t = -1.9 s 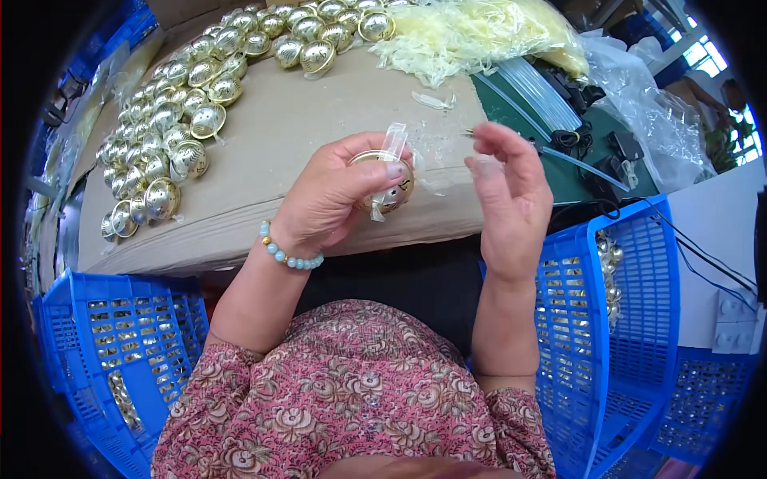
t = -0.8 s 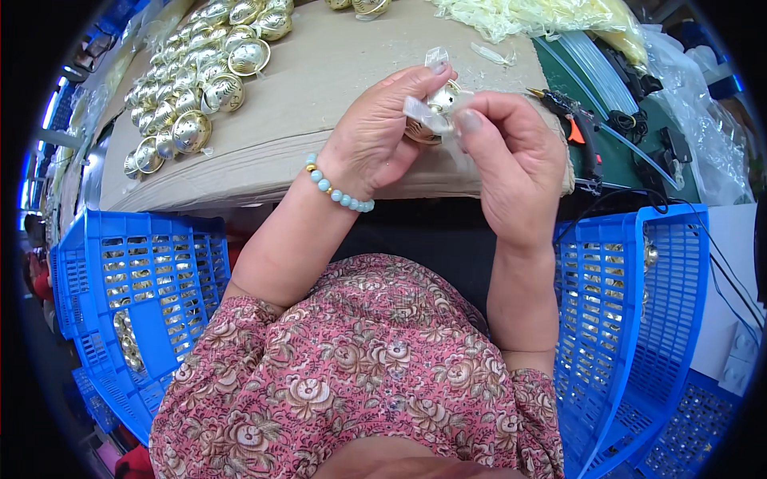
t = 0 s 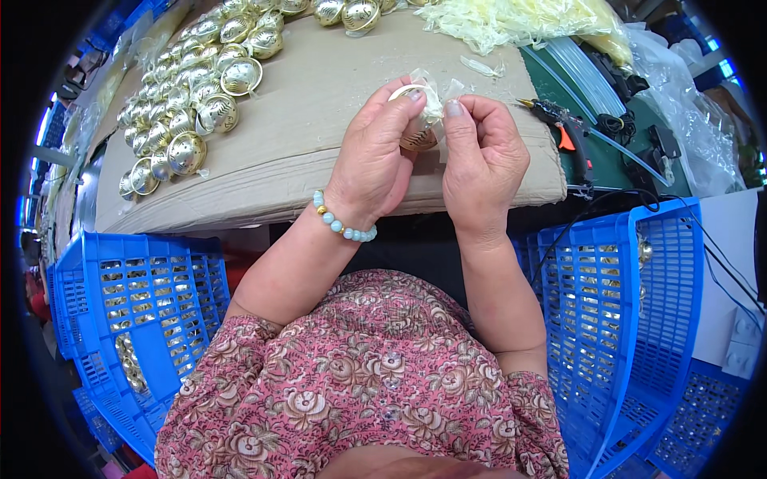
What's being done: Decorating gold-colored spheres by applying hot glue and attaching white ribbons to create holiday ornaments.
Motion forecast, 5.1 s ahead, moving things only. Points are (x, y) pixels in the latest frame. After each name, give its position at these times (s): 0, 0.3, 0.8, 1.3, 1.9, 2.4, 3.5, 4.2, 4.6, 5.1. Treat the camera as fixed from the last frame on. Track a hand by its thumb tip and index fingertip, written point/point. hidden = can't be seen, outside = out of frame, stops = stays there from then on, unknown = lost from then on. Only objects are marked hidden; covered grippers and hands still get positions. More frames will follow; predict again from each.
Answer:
gold sphere ornament: (415, 119) (413, 116) (419, 118) (423, 123) (419, 106) (516, 135) (669, 253) hidden hidden hidden
gold sphere ornament: (217, 114) (217, 114) (217, 114) (217, 114) (217, 114) (217, 114) hidden (340, 67) (396, 59) (397, 67)
sheer white ribbon bow: (436, 102) (431, 105) (439, 109) (430, 106) (423, 96) (528, 117) (678, 243) hidden hidden hidden
left hand: (415, 93)/(425, 81) (398, 90)/(420, 75) (424, 93)/(430, 81) (409, 92)/(427, 87) (392, 74)/(418, 71) (491, 95)/(526, 92) (267, 82)/(272, 74) (333, 38)/(348, 41) (370, 51)/(388, 59) (369, 50)/(410, 53)
right hand: (451, 109)/(450, 107) (445, 110)/(447, 109) (451, 113)/(456, 111) (445, 110)/(447, 111) (459, 125)/(485, 86) (493, 159)/(572, 122) (653, 253)/(691, 264) (357, 95)/(377, 40) (397, 74)/(406, 50) (418, 69)/(410, 50)

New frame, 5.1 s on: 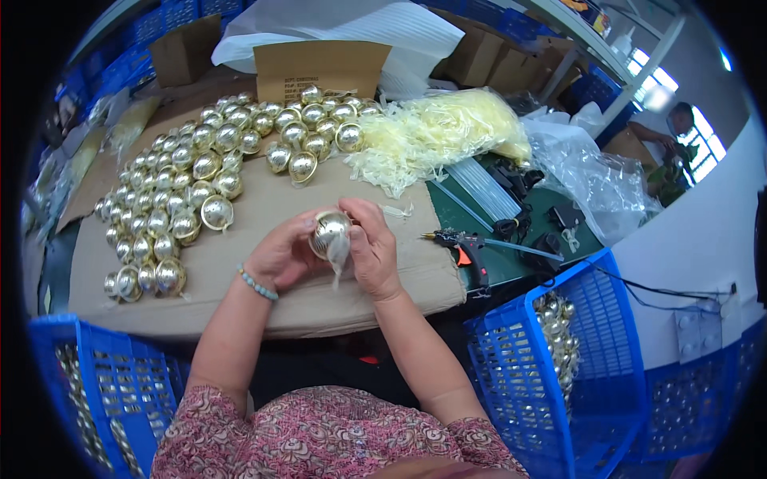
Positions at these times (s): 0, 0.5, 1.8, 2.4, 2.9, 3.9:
gold sphere ornament: (332, 236) (313, 205) (331, 250) (328, 241) (326, 227) (327, 227)
black and orange hot glue gun: (465, 247) (465, 247) (465, 247) (460, 240) (471, 232) (398, 235)
left hand: (312, 216)/(340, 210) (292, 189)/(320, 192) (327, 230)/(352, 222) (331, 215)/(342, 216) (318, 201)/(332, 201) (315, 204)/(332, 202)
right hand: (346, 234)/(340, 210) (360, 214)/(354, 212) (352, 215)/(358, 204) (472, 236)/(489, 235) (476, 252)/(476, 239) (401, 255)/(401, 245)

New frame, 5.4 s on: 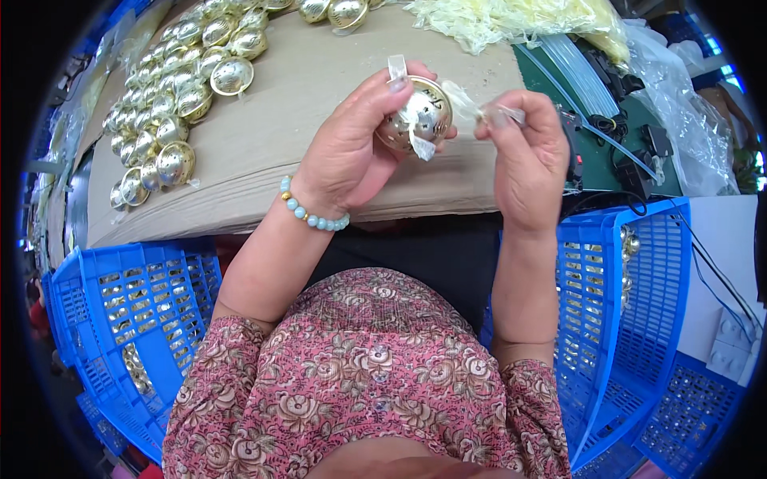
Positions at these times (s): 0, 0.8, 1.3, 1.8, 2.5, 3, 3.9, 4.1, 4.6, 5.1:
gold sphere ornament: (415, 115) (404, 120) (402, 121) (404, 131) (593, 161) hidden hidden hidden hidden hidden
gold sphere ornament: (231, 75) (231, 75) (231, 75) (231, 75) (231, 75) (248, 68) (401, 77) (409, 81) (416, 106) (400, 93)
sheer white ribbon bow: (473, 110) (413, 111) (420, 113) (414, 121) (598, 147) hidden hidden hidden hidden hidden
left hand: (403, 81)/(433, 77) (389, 83)/(415, 81) (392, 104)/(413, 86) (386, 103)/(409, 94) (342, 67)/(350, 60) (264, 67)/(249, 44) (383, 42)/(404, 46) (380, 46)/(404, 48) (412, 66)/(437, 74) (393, 61)/(409, 57)
right hand: (492, 117)/(495, 105) (427, 124)/(432, 116) (431, 122)/(438, 116) (429, 122)/(431, 118) (572, 162)/(630, 151) (522, 131)/(527, 115) (425, 77)/(423, 60) (439, 65)/(440, 58) (466, 64)/(475, 51) (469, 64)/(475, 52)

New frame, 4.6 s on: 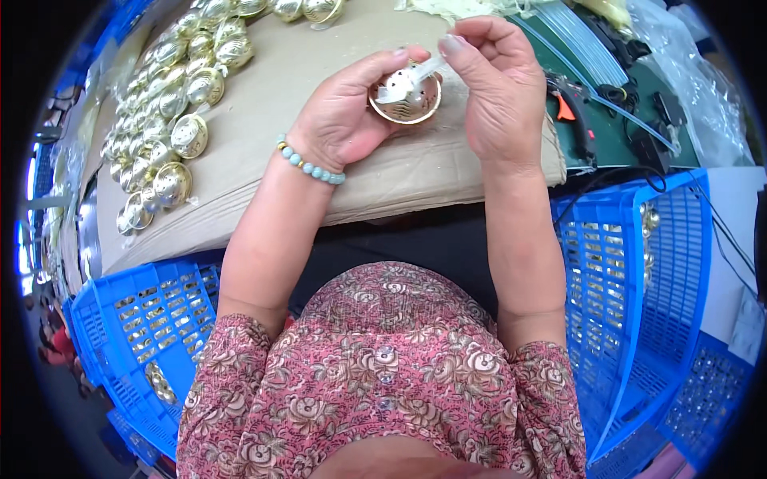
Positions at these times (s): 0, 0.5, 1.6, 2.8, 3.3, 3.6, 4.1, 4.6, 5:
gold sphere ornament: (404, 92) (385, 79) (407, 94) (364, 70) (366, 73) (366, 72) (365, 78) (356, 75) (358, 73)
black and orange hot glue gun: (569, 102) (569, 102) hidden (476, 65) (461, 70) (502, 60) (569, 86) stops
left hand: (393, 49)/(422, 54) (372, 48)/(389, 41) (423, 59)/(431, 65) (349, 37)/(363, 36) (353, 39)/(369, 39) (350, 40)/(365, 41) (356, 47)/(372, 46) (351, 40)/(358, 45) (347, 42)/(360, 44)
right hand: (450, 39)/(458, 24) (454, 40)/(459, 25) (521, 58)/(527, 52) (482, 99)/(494, 62) (468, 99)/(480, 67) (505, 87)/(508, 70) (473, 10)/(485, 7) outside (456, 2)/outside

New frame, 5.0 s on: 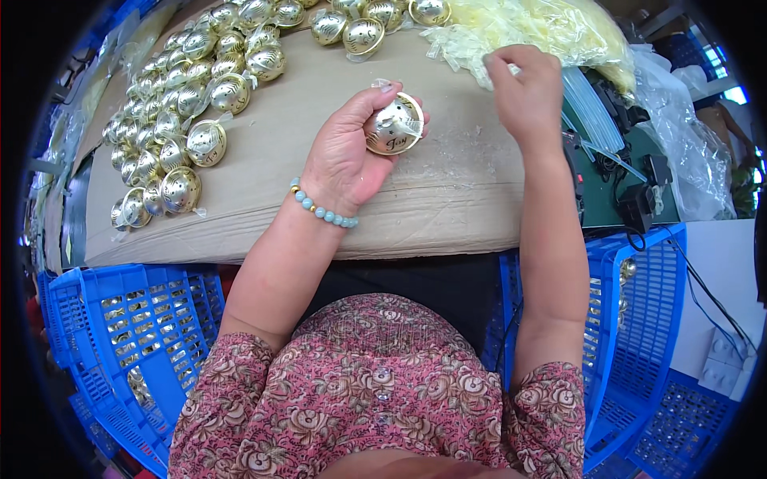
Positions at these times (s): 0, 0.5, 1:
right hand: (486, 62)/(500, 59) (512, 60)/(499, 61) (485, 61)/(481, 61)

